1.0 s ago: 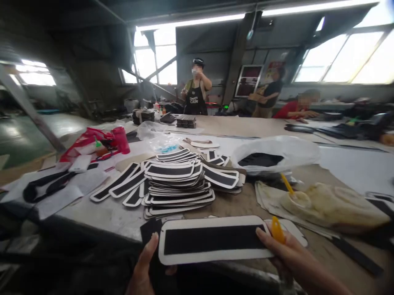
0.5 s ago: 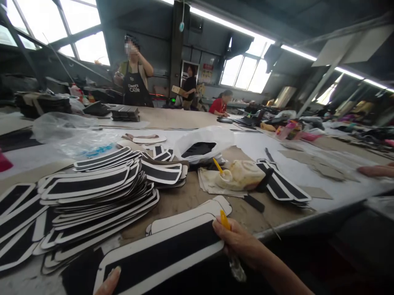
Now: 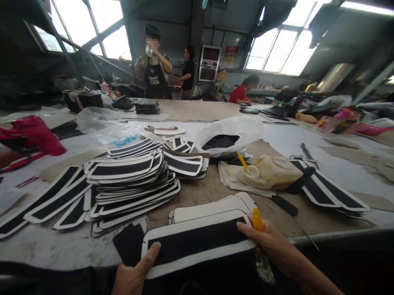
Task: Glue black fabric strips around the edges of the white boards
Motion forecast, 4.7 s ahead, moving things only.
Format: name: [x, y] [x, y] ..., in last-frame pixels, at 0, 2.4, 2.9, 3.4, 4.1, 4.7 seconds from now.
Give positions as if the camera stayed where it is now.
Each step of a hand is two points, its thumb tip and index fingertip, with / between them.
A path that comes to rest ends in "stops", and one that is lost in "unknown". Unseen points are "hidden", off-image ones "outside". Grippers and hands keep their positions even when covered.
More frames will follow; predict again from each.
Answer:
yellow-handled glue brush: [260, 243] [261, 220] [258, 211] [267, 233] [236, 220] [249, 202]
bunch of black fabric strips: [129, 244] [226, 254] [230, 246] [232, 249] [227, 253] [217, 236]
white rounded board: [198, 243] [205, 221] [202, 225] [201, 225] [198, 224] [198, 224]
black fabric strip: [198, 243] [206, 219] [204, 221] [203, 222] [195, 220] [195, 217]
left hand: [157, 238]/[148, 232] [198, 243]/[210, 231] [204, 234]/[219, 218] [207, 233]/[219, 217] [212, 236]/[223, 219] [206, 232]/[219, 216]
right hand: [237, 222]/[244, 233] [235, 204]/[241, 213] [245, 201]/[247, 212] [242, 218]/[237, 209] [224, 221]/[221, 220] [253, 186]/[245, 199]

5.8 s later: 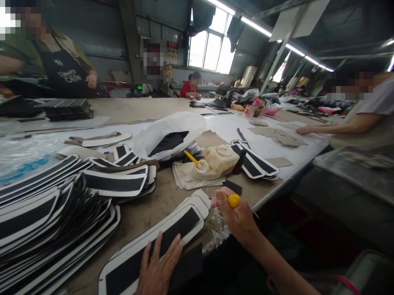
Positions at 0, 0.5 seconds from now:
yellow-handled glue brush: [223, 211] [211, 218]
right hand: [218, 191]/[218, 207] [201, 211]/[207, 222]

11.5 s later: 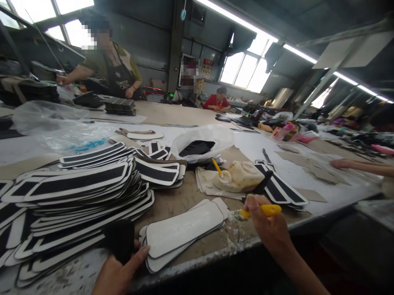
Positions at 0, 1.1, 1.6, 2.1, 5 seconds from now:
yellow-handled glue brush: [254, 212] [200, 278] [236, 228] [179, 219] [240, 231]
bunch of black fabric strips: [120, 241] [156, 273] [105, 277] hidden hidden
white rounded board: [183, 227] [183, 227] [183, 227] [183, 227] [180, 234]
black fabric strip: hidden [183, 250] [221, 220] [179, 234] [181, 234]
left hand: [147, 242]/[141, 245] [180, 285]/outside [140, 270]/[141, 284] unknown
right hand: [248, 200]/[247, 212] [181, 251]/[187, 260] [214, 214]/[216, 221] [167, 234]/[175, 235] [219, 211]/[224, 219]

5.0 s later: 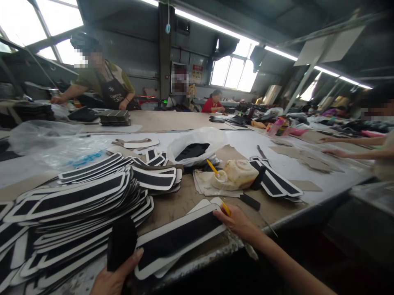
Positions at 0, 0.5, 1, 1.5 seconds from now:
yellow-handled glue brush: [236, 227] [236, 234] [238, 233] [243, 237]
bunch of black fabric strips: hidden [100, 267] [110, 267] [119, 265]
white rounded board: [180, 238] [179, 248] [182, 244] [188, 246]
black fabric strip: [180, 237] [179, 246] [183, 242] [188, 246]
right hand: [215, 210]/[221, 218] [212, 220]/[215, 227] [214, 219]/[217, 226] [217, 223]/[219, 229]

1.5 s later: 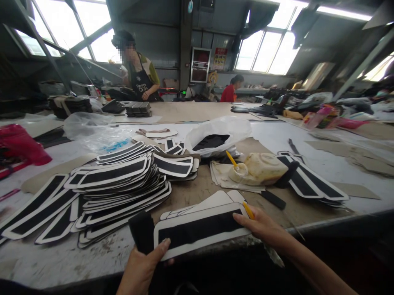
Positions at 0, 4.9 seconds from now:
yellow-handled glue brush: [261, 231] [300, 232]
bunch of black fabric strips: [142, 232] [168, 237]
white rounded board: [202, 229] [110, 174]
black fabric strip: [202, 229] [111, 174]
left hand: [173, 236]/[163, 227] [197, 244]/[189, 248]
right hand: [234, 213]/[235, 220] [257, 229]/[258, 228]

